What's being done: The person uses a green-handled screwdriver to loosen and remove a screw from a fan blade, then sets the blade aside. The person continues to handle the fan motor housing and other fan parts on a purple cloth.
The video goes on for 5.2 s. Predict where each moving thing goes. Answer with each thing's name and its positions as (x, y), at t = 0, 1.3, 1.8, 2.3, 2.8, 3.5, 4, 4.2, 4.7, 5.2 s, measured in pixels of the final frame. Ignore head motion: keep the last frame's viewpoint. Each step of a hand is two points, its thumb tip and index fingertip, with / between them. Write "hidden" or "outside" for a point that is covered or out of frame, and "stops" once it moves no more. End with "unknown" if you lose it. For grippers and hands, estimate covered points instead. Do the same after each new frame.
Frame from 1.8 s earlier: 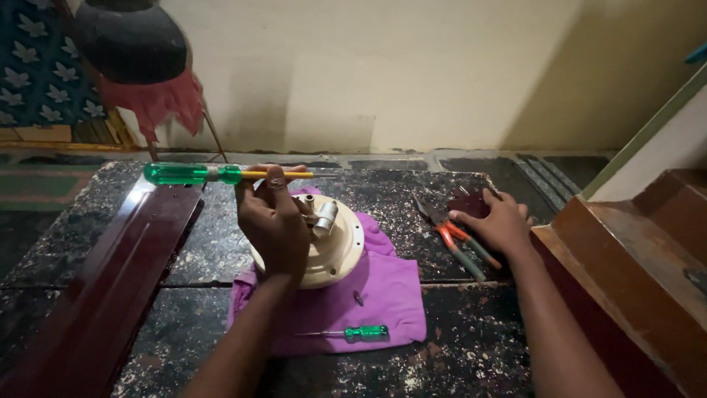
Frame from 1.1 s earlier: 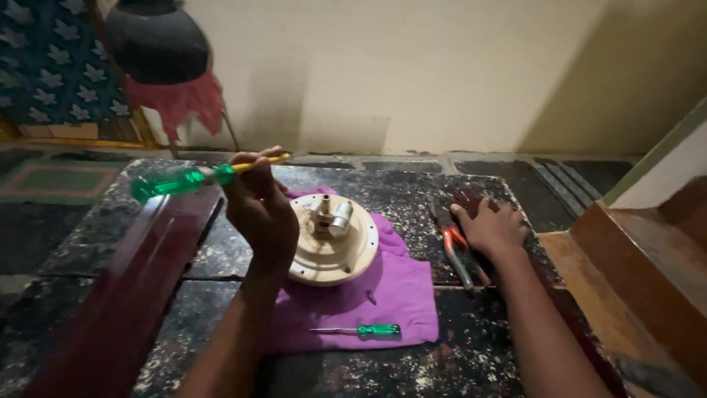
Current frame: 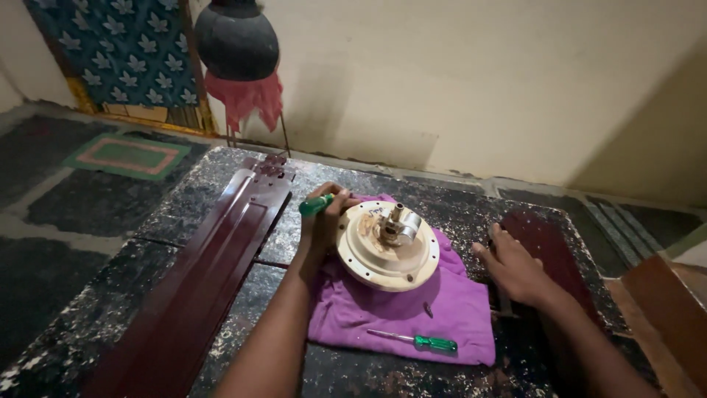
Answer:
large green-handled screwdriver with yellow shaft: (320, 203) (296, 217) (297, 216) (296, 220) (329, 234) (330, 245) stops
left hand: (344, 194)/(347, 201) (314, 193)/(319, 202) (313, 200)/(322, 207) (312, 188)/(318, 190) (325, 229)/(336, 220) (363, 203)/(370, 187) (381, 210)/(376, 188) (393, 237)/(388, 207) (360, 221)/(351, 221) (363, 216)/(355, 221)
right hand: (478, 249)/(499, 227) (431, 298)/(442, 233) (440, 255)/(443, 225) (442, 216)/(428, 213) (429, 229)/(416, 220) (464, 215)/(444, 214) (446, 222)/(435, 221) (436, 230)/(433, 225) (435, 229)/(435, 232) (440, 230)/(438, 237)

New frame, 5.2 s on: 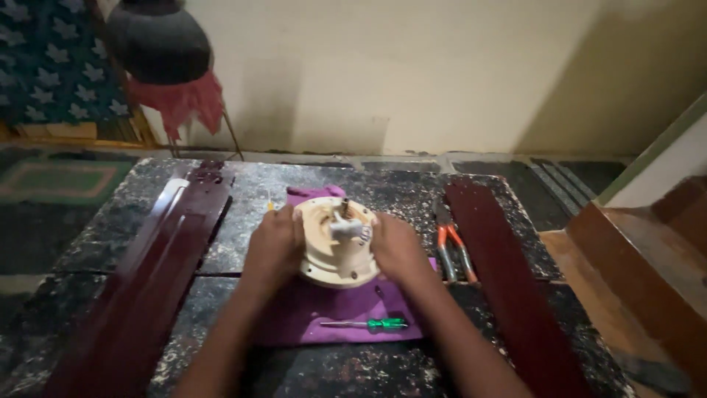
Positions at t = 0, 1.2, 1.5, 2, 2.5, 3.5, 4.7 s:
cream fan motor housing: (337, 241) (392, 215) (415, 232) (403, 229) (346, 208) (352, 248) (346, 248)
maroon fan blade: (144, 282) (144, 282) (144, 282) (144, 282) (144, 282) (144, 282) (101, 322)
left hand: (296, 218)/(292, 224) (399, 284)/(395, 249) (420, 309)/(435, 295) (409, 312)/(431, 285) (307, 225)/(294, 196) (301, 240)/(304, 227) (131, 271)/(99, 249)
right hand: (375, 221)/(376, 228) (438, 203)/(370, 193) (433, 188)/(369, 186) (418, 193)/(354, 203) (396, 196)/(378, 195) (397, 223)/(393, 226) (392, 222)/(390, 229)

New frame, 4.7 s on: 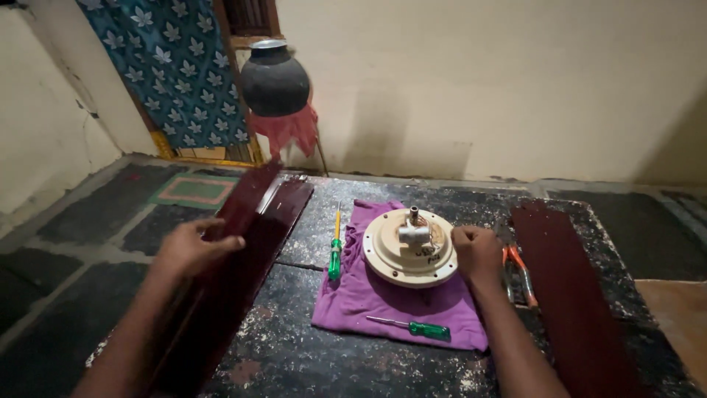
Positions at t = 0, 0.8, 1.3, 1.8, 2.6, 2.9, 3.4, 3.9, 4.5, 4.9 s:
maroon fan blade: (215, 276) (127, 271) (244, 317) (262, 296) (274, 301) stops
maroon fan blade: (271, 238) (271, 238) (271, 238) (271, 238) (215, 278) (196, 283) (171, 282) (198, 270) (203, 274) (203, 274)
left hand: (239, 243)/(219, 224) (118, 308)/(145, 283) (260, 360)/(232, 300) (307, 266)/(284, 231) (256, 238)/(248, 225) (211, 249)/(206, 237) (192, 250)/(190, 239) (229, 248)/(220, 235) (243, 277)/(244, 254) (316, 319)/(320, 296)

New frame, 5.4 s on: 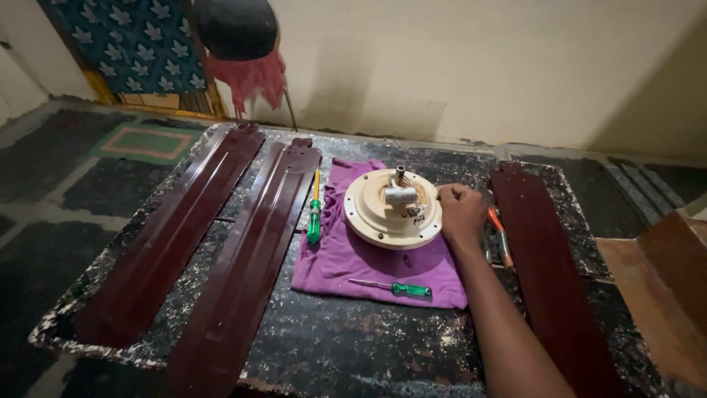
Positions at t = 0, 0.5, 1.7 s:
large green-handled screwdriver with yellow shaft: (315, 208) (315, 208) (296, 171)
left hand: (331, 313)/(331, 291) (389, 343)/(394, 322) (300, 176)/(300, 157)

